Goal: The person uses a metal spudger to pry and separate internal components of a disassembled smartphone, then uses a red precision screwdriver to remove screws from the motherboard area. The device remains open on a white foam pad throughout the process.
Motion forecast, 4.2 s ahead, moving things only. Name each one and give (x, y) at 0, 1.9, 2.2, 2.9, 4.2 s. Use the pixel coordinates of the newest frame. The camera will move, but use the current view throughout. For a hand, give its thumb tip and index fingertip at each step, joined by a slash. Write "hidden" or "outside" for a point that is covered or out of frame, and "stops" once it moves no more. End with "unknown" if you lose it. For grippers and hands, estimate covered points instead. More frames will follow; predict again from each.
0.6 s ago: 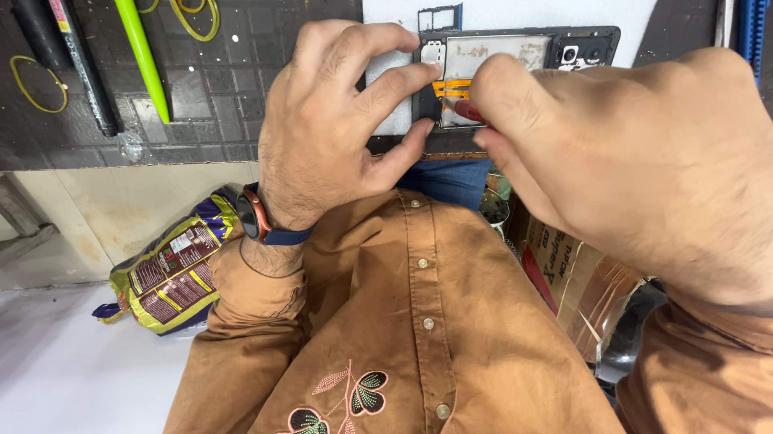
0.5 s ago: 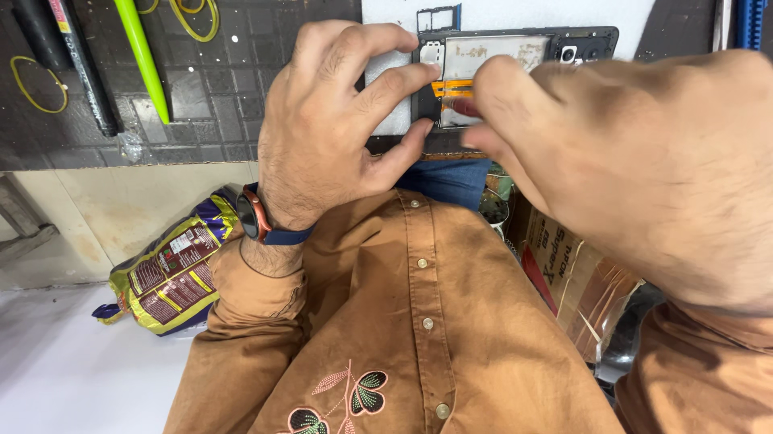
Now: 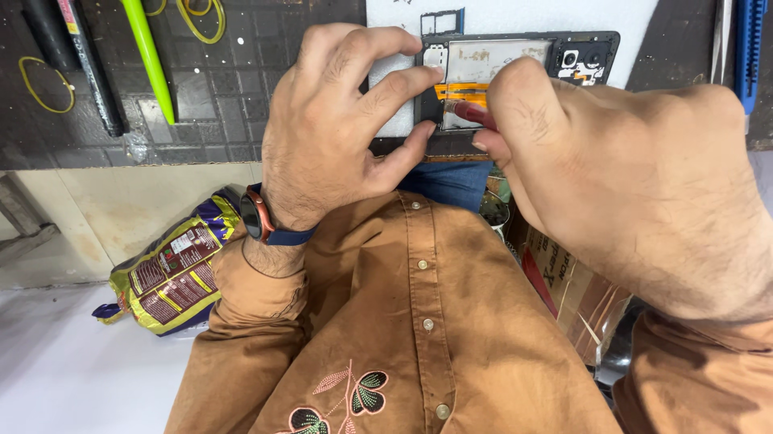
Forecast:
red precision screwdriver: (475, 115) hidden hidden (538, 71) (543, 79)
left hand: (416, 125)/(425, 79) (418, 123)/(419, 84) (418, 126)/(421, 78) (414, 128)/(418, 68) (409, 128)/(411, 108)

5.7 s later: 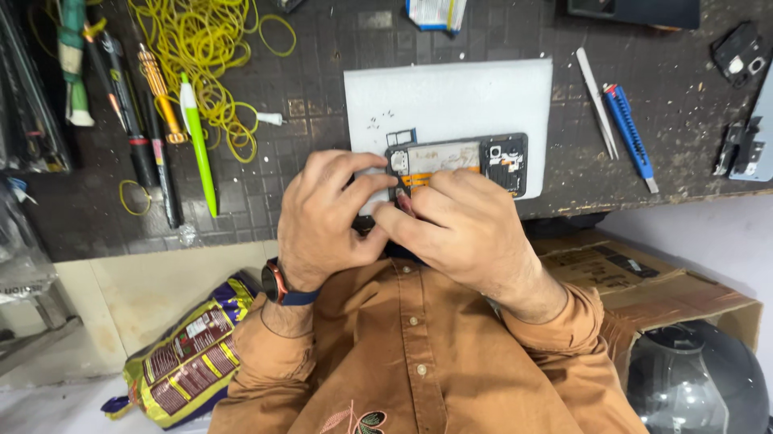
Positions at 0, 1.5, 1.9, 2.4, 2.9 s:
red precision screwdriver: (406, 204) (401, 195) (403, 192) (406, 188) hidden
right hand: (397, 223)/(383, 210) (408, 214)/(438, 207) (399, 204)/(399, 180) (408, 210)/(450, 186) (403, 211)/(451, 189)

